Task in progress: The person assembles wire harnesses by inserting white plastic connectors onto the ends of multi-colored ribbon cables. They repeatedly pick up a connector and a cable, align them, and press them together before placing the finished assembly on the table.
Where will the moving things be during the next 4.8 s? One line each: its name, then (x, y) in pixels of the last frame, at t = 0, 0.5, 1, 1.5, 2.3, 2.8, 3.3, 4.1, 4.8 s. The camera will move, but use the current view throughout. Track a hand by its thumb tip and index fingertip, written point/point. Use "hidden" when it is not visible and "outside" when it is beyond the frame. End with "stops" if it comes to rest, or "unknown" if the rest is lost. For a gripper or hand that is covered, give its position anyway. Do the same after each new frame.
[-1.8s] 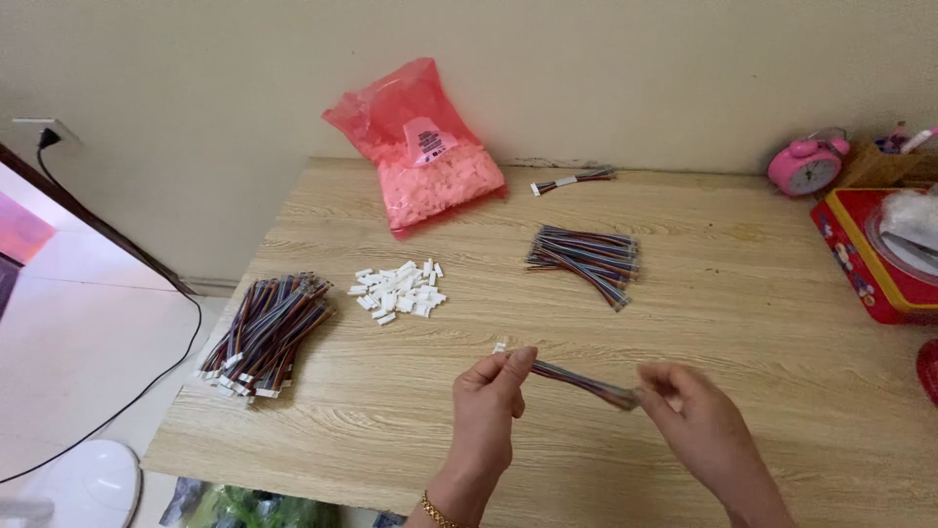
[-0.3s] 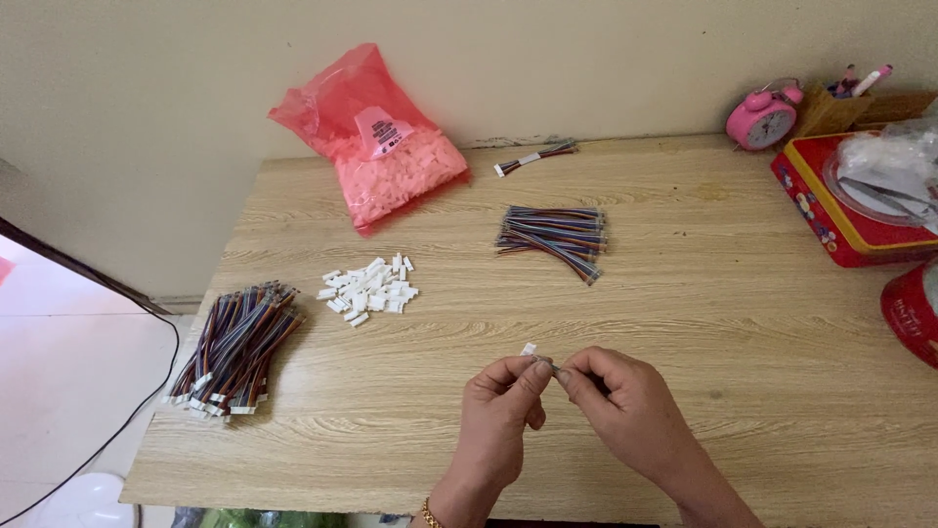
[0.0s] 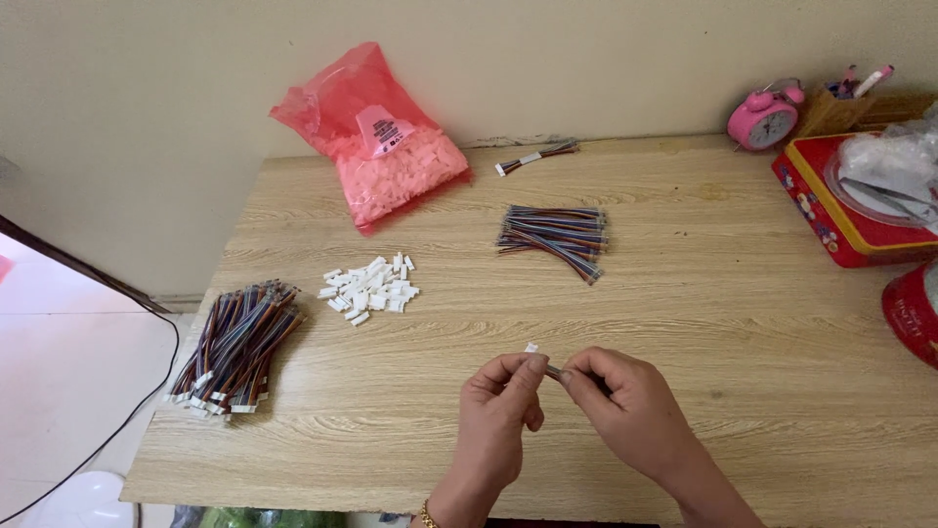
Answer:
left hand: (536, 362)/(544, 366) (535, 362)/(545, 377) (528, 368)/(542, 373) (525, 368)/(537, 382) (528, 370)/(540, 385) (529, 369)/(542, 388) (529, 370)/(536, 392) (530, 372)/(544, 387) (532, 374)/(552, 386)

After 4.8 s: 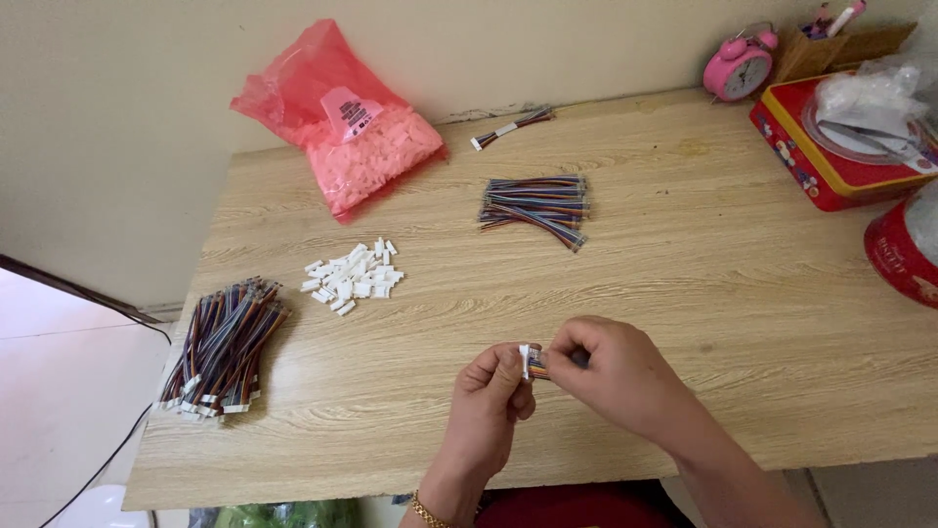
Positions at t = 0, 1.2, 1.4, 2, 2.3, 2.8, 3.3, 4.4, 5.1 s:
multi-colored ribbon cable with white connector: (539, 362) (566, 431) (562, 412) (563, 405) (560, 402) (558, 406) (558, 403) (556, 401) (548, 403)
left hand: (512, 350)/(533, 359) (538, 403)/(553, 416) (535, 393)/(548, 404) (531, 384)/(544, 401) (536, 389)/(550, 393) (539, 395)/(550, 396) (529, 385)/(540, 397) (526, 383)/(536, 397) (521, 389)/(533, 395)
right hand: (545, 359)/(560, 363) (573, 428)/(590, 425) (571, 409)/(581, 409) (569, 404)/(580, 402) (567, 401)/(579, 401) (563, 406)/(574, 397) (562, 400)/(576, 401) (558, 394)/(569, 390) (550, 399)/(555, 395)

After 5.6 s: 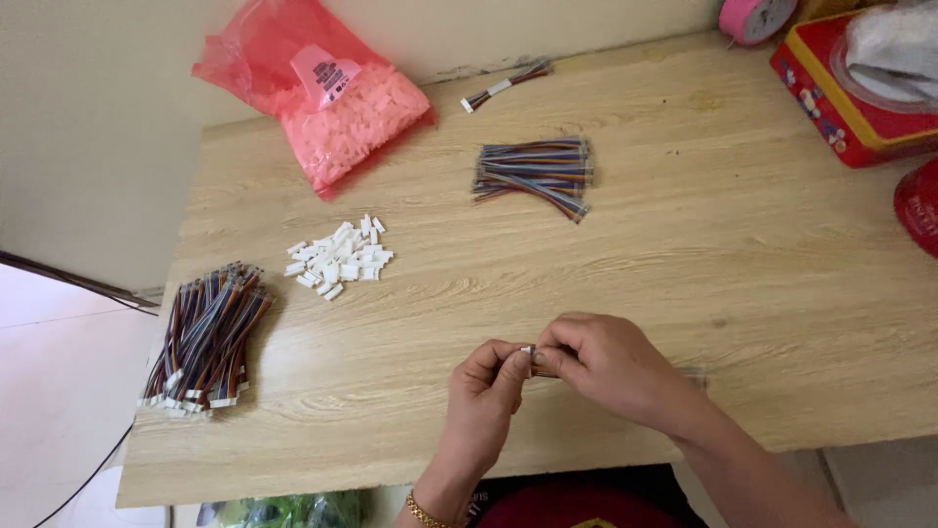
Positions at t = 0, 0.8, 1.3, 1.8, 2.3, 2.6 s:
multi-colored ribbon cable with white connector: (541, 365) (524, 332) (511, 317) stops
left hand: (527, 354)/(535, 360) (482, 352)/(468, 327) (480, 329)/(480, 279) unknown
right hand: (540, 357)/(547, 354) (554, 237)/(574, 228) (516, 313)/(498, 285) (496, 388)/(486, 365) (531, 386)/(524, 336) (507, 379)/(483, 305)

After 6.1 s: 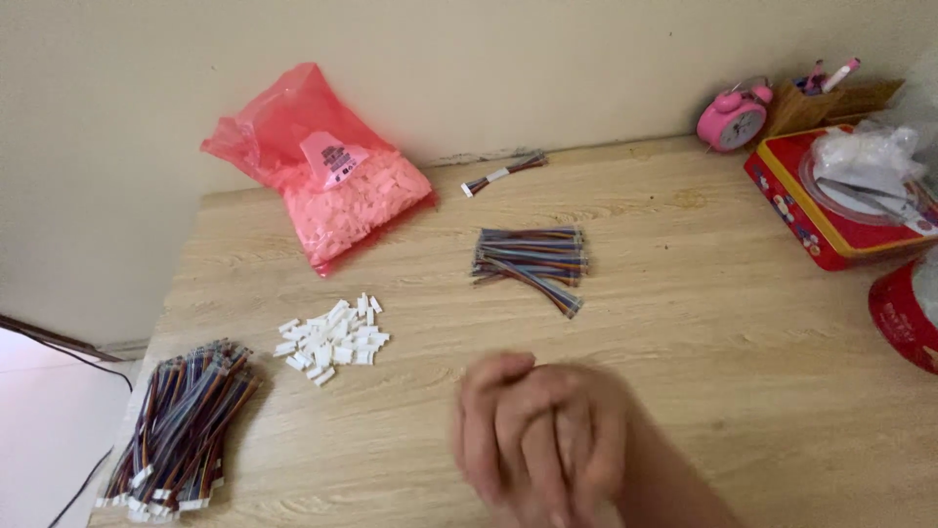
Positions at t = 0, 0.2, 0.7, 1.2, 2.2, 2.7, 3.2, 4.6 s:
left hand: (497, 441)/(531, 443) (498, 497)/(526, 496) unknown

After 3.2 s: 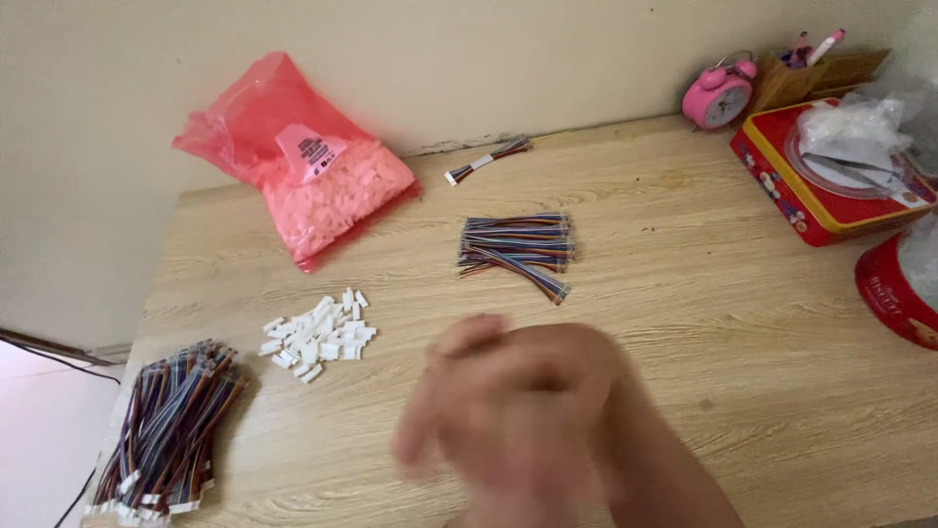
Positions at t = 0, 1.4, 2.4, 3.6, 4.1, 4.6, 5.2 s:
multi-colored ribbon cable: (520, 268) (519, 275) (519, 297) (492, 356) (492, 355) (493, 357) (530, 356)
left hand: (580, 334)/(564, 346) (504, 430)/(500, 390) (530, 421)/(526, 391) (526, 370)/(541, 382) (519, 367)/(534, 381) (496, 364)/(512, 366) (427, 357)/(452, 353)
right hand: (421, 451)/(458, 416) (541, 312)/(574, 290) (551, 326)/(574, 298) (545, 374)/(545, 348) (555, 374)/(555, 341) (565, 376)/(566, 343) (603, 369)/(605, 333)

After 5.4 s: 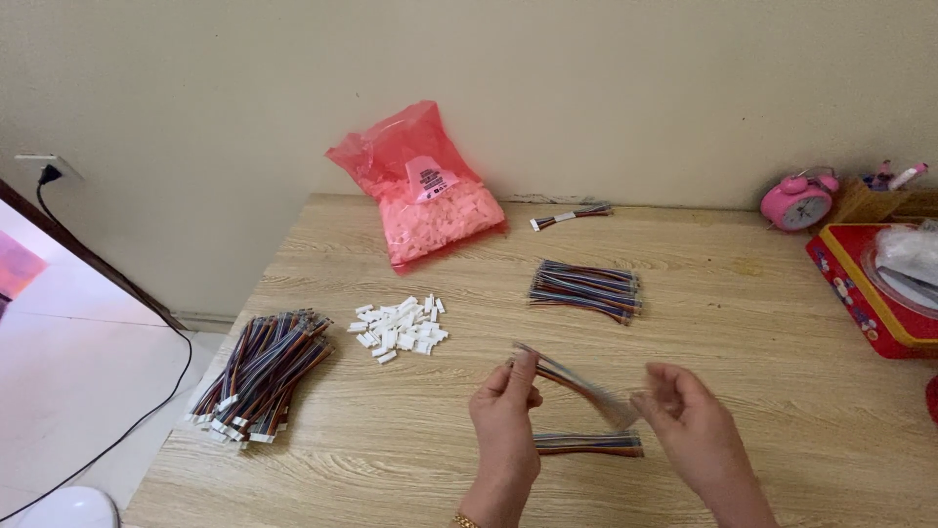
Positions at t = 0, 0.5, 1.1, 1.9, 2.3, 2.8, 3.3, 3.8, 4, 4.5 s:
multi-colored ribbon cable: (579, 384) (572, 392) (581, 400) (583, 417) (586, 413) (587, 408) (578, 412) (584, 412) (584, 408) (580, 399)
left hand: (527, 356)/(539, 368) (554, 378)/(563, 396) (572, 389)/(577, 398) (565, 390)/(576, 388) (565, 394)/(573, 393) (562, 392)/(563, 395) (557, 395)/(556, 396) (551, 388)/(567, 392) (549, 387)/(568, 395) (559, 386)/(565, 387)
right hand: (644, 395)/(649, 370) (584, 393)/(579, 380) (581, 406)/(572, 399) (578, 405)/(569, 410) (585, 404)/(580, 408) (579, 405)/(575, 409) (576, 404)/(569, 409) (580, 404)/(575, 410) (581, 402)/(577, 411) (580, 395)/(574, 399)

